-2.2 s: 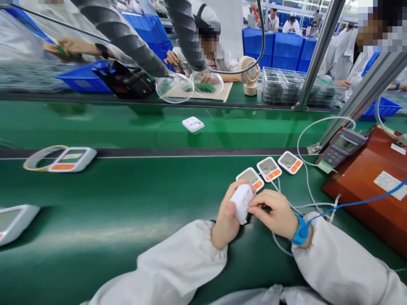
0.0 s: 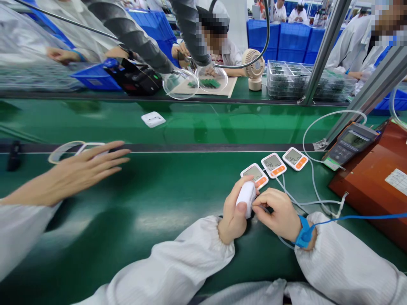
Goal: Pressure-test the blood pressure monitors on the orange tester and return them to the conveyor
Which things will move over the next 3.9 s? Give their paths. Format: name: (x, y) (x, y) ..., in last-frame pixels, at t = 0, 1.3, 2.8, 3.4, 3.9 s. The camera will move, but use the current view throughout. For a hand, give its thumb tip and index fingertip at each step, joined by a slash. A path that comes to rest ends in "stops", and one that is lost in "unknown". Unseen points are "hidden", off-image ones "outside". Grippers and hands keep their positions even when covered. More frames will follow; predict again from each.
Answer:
white and orange blood pressure monitor: (246, 198) (268, 185) stops
branched translucent air tubing: (293, 204) (306, 212) stops
left hand: (240, 204)/(252, 180) (261, 207)/(261, 168) (262, 204)/(259, 169) stops
right hand: (255, 205)/(254, 212) (275, 189)/(281, 170) (271, 192)/(274, 171) (272, 191)/(278, 172) (271, 191)/(278, 169)

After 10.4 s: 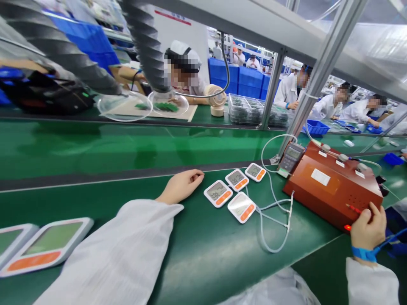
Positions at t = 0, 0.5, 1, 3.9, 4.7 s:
right hand: (368, 211)/(372, 202) (365, 211)/(369, 203) (365, 212)/(367, 203) (354, 211)/(369, 203) (355, 212)/(369, 204)

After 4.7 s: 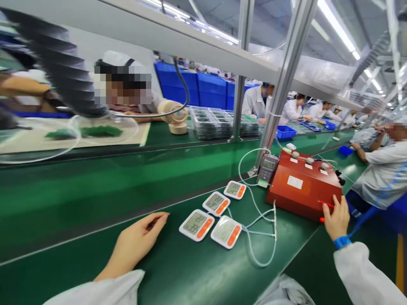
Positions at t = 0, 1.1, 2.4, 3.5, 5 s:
white and orange blood pressure monitor: (226, 231) (212, 229) (174, 217) (184, 215) (184, 215)
white and orange blood pressure monitor: (196, 225) (196, 225) (197, 230) (141, 222) (155, 223)
white and orange blood pressure monitor: (216, 203) (216, 203) (216, 203) (216, 206) (107, 230)
left hand: (166, 216)/(169, 217) (200, 225)/(203, 213) (169, 221)/(166, 222) (153, 223)/(147, 215) (128, 228)/(121, 225)
right hand: (325, 204)/(334, 195) (204, 226)/(211, 223) (201, 238)/(189, 213) (210, 208)/(209, 203) (216, 210)/(210, 203)

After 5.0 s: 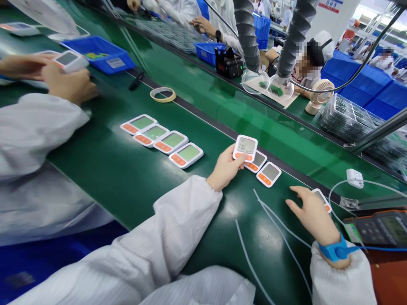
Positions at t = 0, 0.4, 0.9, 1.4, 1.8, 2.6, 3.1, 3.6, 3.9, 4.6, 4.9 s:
white and orange blood pressure monitor: (269, 174) (269, 174) (269, 174) (269, 174) (269, 174) (269, 174) (269, 174) (269, 174) (275, 177) (310, 149) (299, 144)
white and orange blood pressure monitor: (256, 161) (256, 161) (256, 161) (256, 161) (256, 161) (256, 161) (256, 161) (256, 161) (262, 165) (299, 141) (297, 140)
white and orange blood pressure monitor: (245, 148) (242, 152) (241, 153) (241, 153) (241, 153) (247, 158) (272, 134) (281, 127) (291, 123) stops
white and orange blood pressure monitor: (322, 200) (309, 203) (278, 205) (277, 200) (225, 136) (234, 145) (260, 124) (268, 122) (279, 117) stops
left hand: (250, 156)/(249, 150) (240, 153)/(239, 153) (283, 209)/(289, 197) (277, 210)/(283, 195) (226, 141)/(225, 131) (247, 170)/(249, 151) (265, 144)/(266, 130) (281, 140)/(275, 132) (282, 193)/(277, 166) (317, 159)/(309, 144) (301, 149)/(297, 140)
right hand: (290, 200)/(290, 188) (302, 200)/(314, 189) (289, 194)/(286, 193) (297, 202)/(291, 192) (294, 201)/(294, 191) (286, 208)/(284, 194) (290, 208)/(288, 192) (292, 207)/(289, 191) (292, 208)/(288, 193) (295, 208)/(292, 191) (287, 213)/(284, 207)

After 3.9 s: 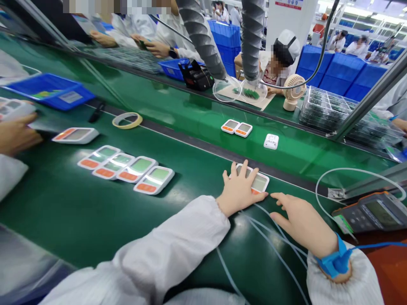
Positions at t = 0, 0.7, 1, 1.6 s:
white and orange blood pressure monitor: (259, 182) (293, 145) (281, 143) (281, 143)
white and orange blood pressure monitor: (242, 173) (279, 139) (275, 139) (259, 135)
white and orange blood pressure monitor: (154, 180) (154, 180) (154, 180) (162, 184)
branched translucent air tubing: (267, 239) (267, 239) (267, 239) (250, 221)
left hand: (267, 198)/(259, 170) (300, 154)/(290, 140) (281, 148)/(277, 138) (185, 190)/(180, 174)
right hand: (275, 213)/(270, 197) (277, 213)/(273, 195) (273, 219)/(269, 212) (260, 223)/(258, 222)

